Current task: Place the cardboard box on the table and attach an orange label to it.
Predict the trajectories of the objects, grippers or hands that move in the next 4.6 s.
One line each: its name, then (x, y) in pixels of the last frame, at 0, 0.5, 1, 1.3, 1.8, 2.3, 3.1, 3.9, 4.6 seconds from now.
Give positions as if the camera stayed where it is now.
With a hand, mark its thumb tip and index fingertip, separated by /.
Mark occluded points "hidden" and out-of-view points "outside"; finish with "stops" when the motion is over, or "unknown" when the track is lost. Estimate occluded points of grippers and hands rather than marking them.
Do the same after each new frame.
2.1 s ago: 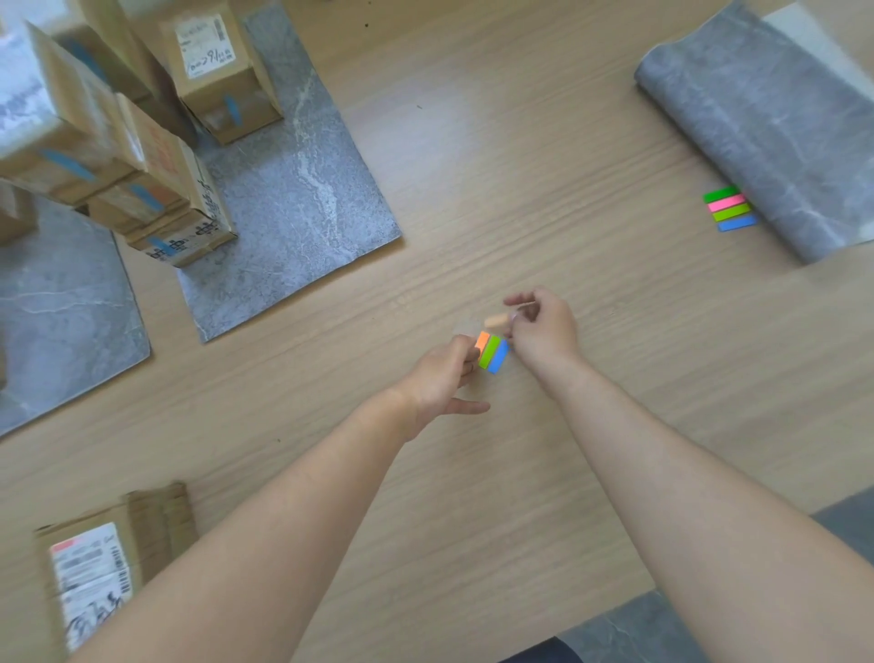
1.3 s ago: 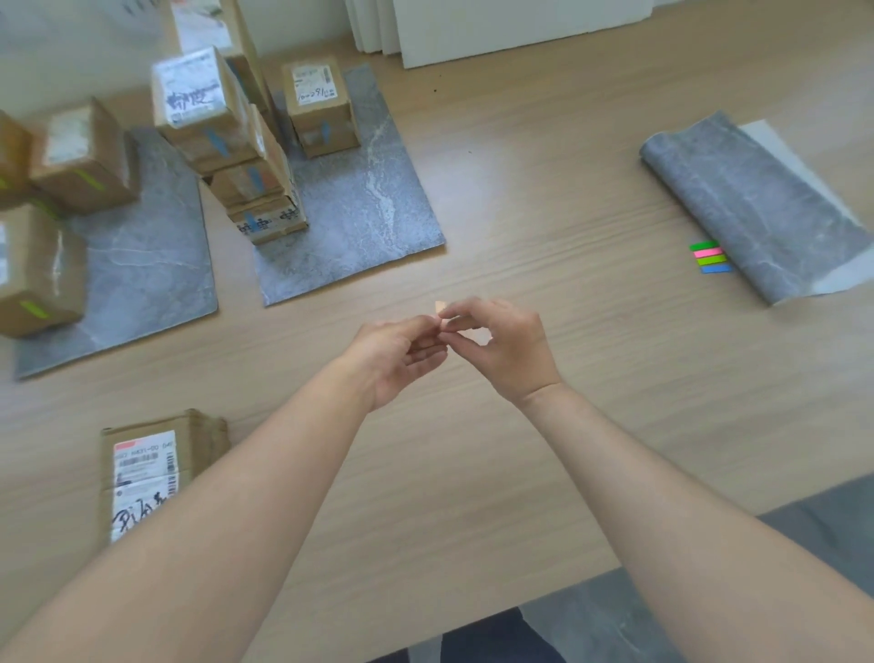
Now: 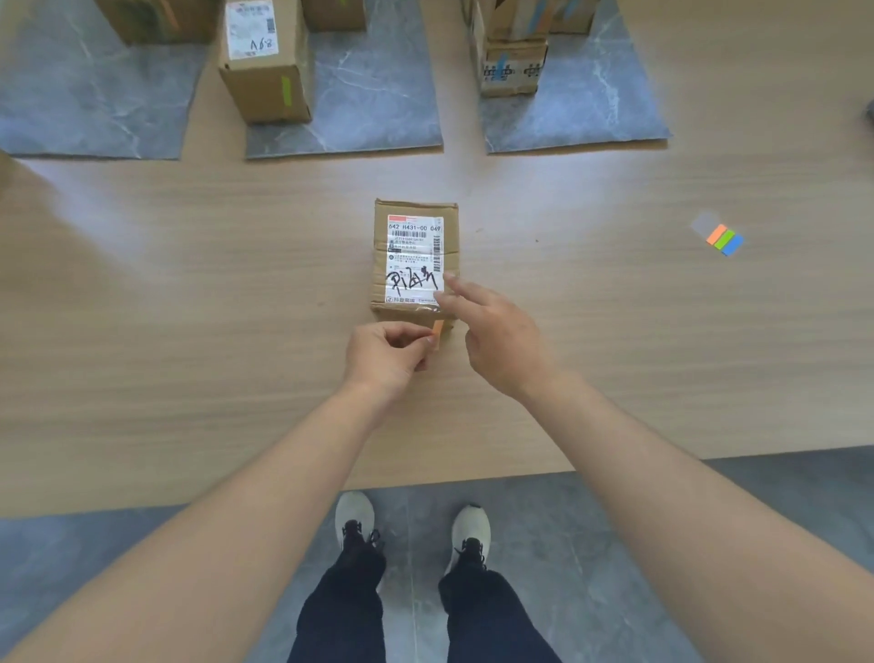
cardboard box with handwritten shipping label: (415, 262) (415, 262) (415, 262) (415, 262) (401, 230) outside outside outside (74, 19)
orange sticky label: (437, 331) (415, 324) (414, 322) (413, 321) (401, 281) outside hidden outside (84, 67)
left hand: (433, 343)/(435, 339) (421, 330)/(425, 329) (372, 334)/(373, 340) (343, 274)/(361, 266) (323, 209)/(359, 217) outside unknown
right hand: (484, 331)/(443, 296) (436, 324)/(436, 310) (436, 319)/(438, 310) (431, 300)/(450, 280) (453, 231)/(421, 237) outside unknown

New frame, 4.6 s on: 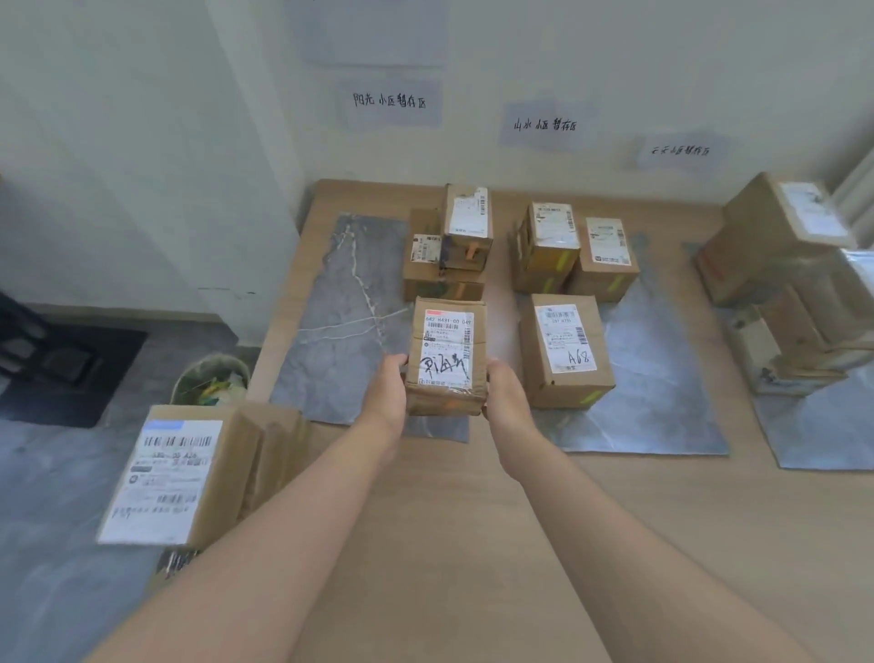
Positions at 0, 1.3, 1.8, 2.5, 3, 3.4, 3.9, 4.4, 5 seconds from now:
left hand: (401, 363)/(428, 371) (356, 411)/(361, 398) outside/(291, 624) outside outside outside outside unknown
right hand: (487, 359)/(463, 370) (503, 431)/(478, 438) outside/(398, 651) outside outside outside unknown

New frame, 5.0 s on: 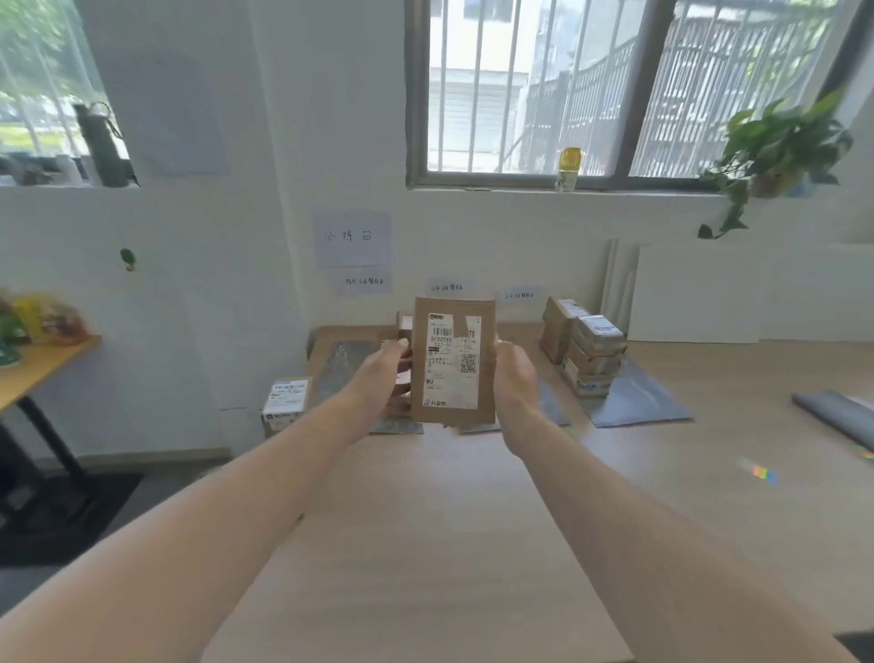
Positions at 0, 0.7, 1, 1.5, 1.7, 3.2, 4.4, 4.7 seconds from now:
cardboard box with torn QR code label: (453, 361) (591, 392) (592, 405) (585, 437) (580, 456) (578, 468) stops
left hand: (406, 342)/(430, 355) (567, 380)/(581, 389) (571, 392)/(582, 400) (570, 423)/(580, 428) (565, 437)/(576, 443) (706, 428)/(699, 434) (744, 438)/(751, 456) (749, 440)/(756, 457)
right hand: (498, 346)/(481, 357) (632, 383)/(609, 391) (627, 395)/(606, 397) (608, 429)/(594, 426) (600, 446)/(587, 447) (748, 454)/(740, 453) (755, 472)/(758, 470) (762, 469)/(759, 469)

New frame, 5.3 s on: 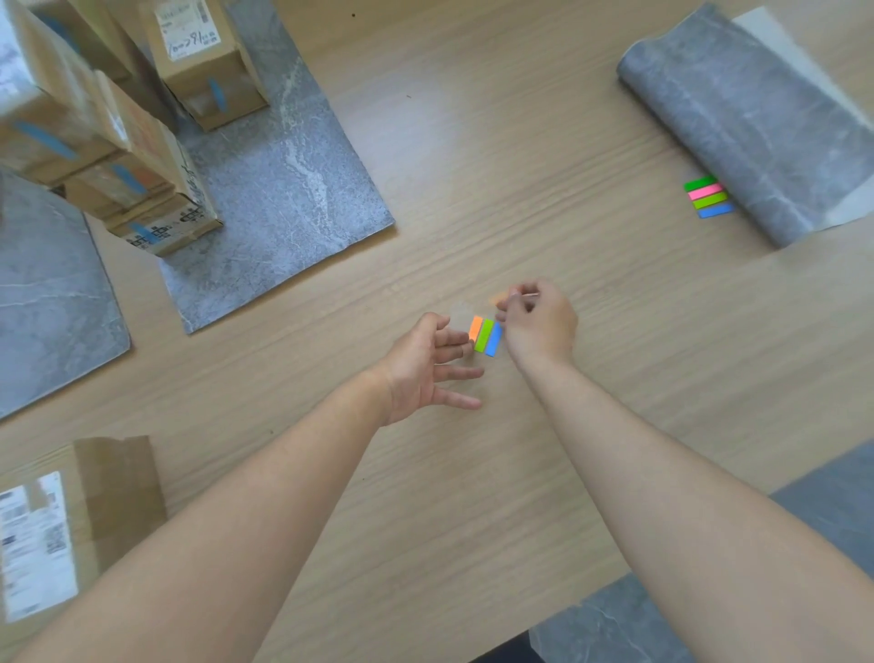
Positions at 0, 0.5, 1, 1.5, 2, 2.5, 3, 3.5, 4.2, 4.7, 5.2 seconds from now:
cardboard box with torn QR code label: (71, 533) (71, 533) (71, 533) (71, 533) (71, 533) (71, 533) (54, 542) outside hidden hidden outside
orange sticky label: (500, 299) (385, 330) (147, 484) (71, 617) (130, 582) (136, 579) (104, 597) outside hidden hidden outside
left hand: (446, 324)/(470, 345) (371, 339)/(383, 347) (107, 556)/(114, 539) outside (84, 640)/(78, 644) (80, 638)/(76, 641) outside outside unknown
right hand: (517, 293)/(510, 296) (388, 350)/(386, 339) (187, 513)/(146, 508) (92, 635)/(32, 619) (90, 631)/(73, 601) (98, 605)/(85, 607) (3, 627)/(64, 563) outside unknown

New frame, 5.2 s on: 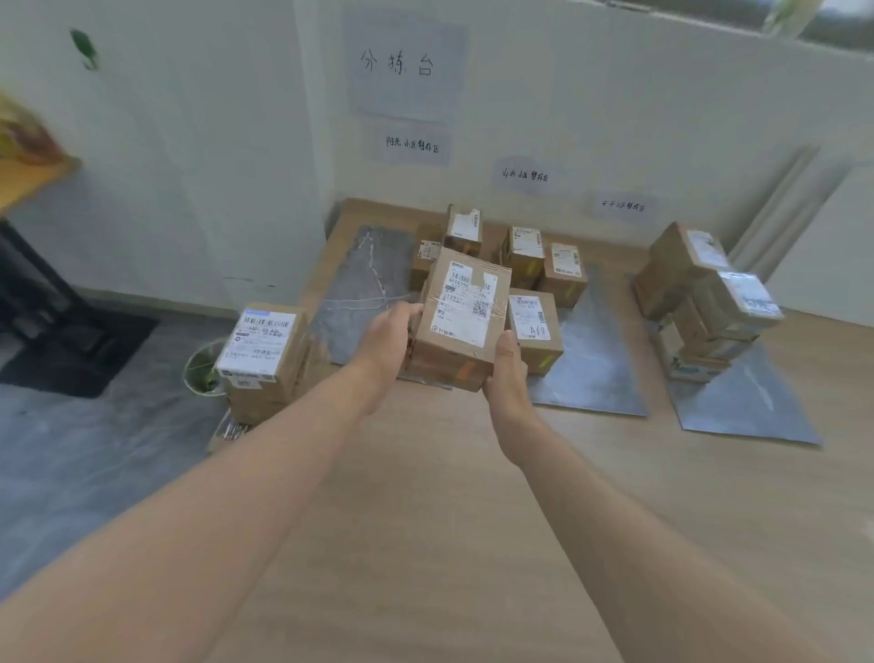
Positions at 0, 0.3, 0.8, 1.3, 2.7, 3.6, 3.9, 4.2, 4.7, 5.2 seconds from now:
cardboard box with torn QR code label: (457, 317) (454, 293) (444, 284) stops
small cardboard box with blue-marked label: (262, 349) (262, 349) (262, 349) (262, 349) (262, 349) (264, 349) (270, 345) (276, 304) (269, 186) (390, 243)
orange sticky label: (464, 370) (459, 336) (449, 317) stops
left hand: (415, 312)/(438, 325) (419, 283)/(441, 285) (418, 274)/(442, 274) (416, 269)/(424, 271) (282, 374)/(310, 353) (185, 321)/(196, 331) (196, 319)/(218, 334) (178, 265)/(227, 289) (87, 98)/(192, 159) (238, 154)/(330, 218)
right hand: (507, 327)/(495, 320) (495, 292)/(477, 293) (474, 278)/(460, 282) (487, 286)/(488, 291) (441, 378)/(410, 367) (277, 343)/(265, 342) (280, 342)/(260, 347) (285, 294)/(261, 304) (295, 121)/(260, 184) (499, 216)/(409, 244)

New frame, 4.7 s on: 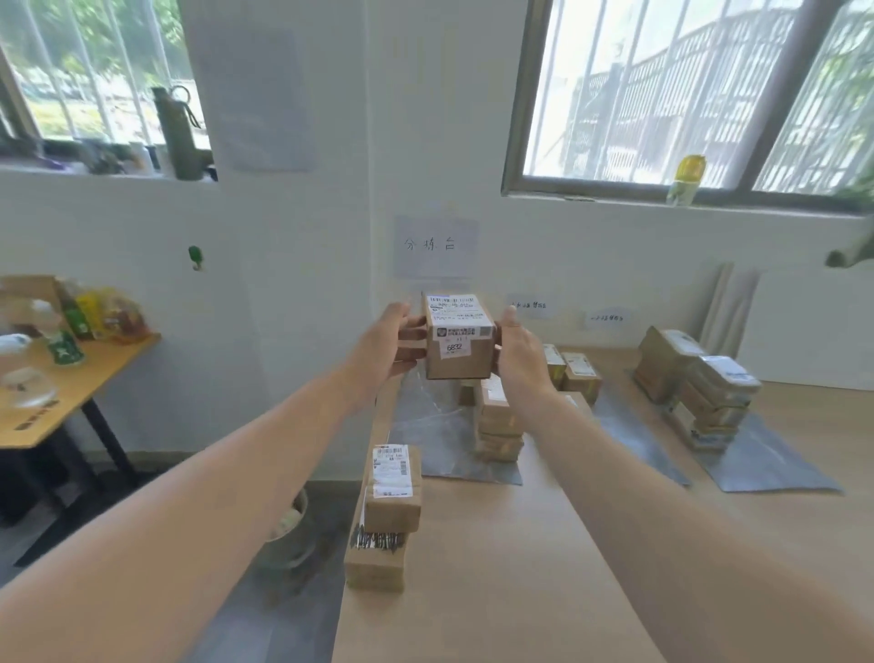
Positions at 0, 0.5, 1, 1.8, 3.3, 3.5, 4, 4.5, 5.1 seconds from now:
small cardboard box with blue-marked label: (457, 335) (547, 354) (692, 414) (696, 541) (678, 591) stops
left hand: (408, 305)/(435, 326) (515, 322)/(537, 345) (685, 392)/(690, 412) (688, 530)/(706, 538) (824, 427)/(775, 417) outside/(786, 408) outside/(846, 448) outside outside
right hand: (507, 304)/(468, 334) (626, 334)/(574, 353) (787, 406)/(743, 407) (764, 556)/(730, 542) outside/(856, 432) outside outside outside outside

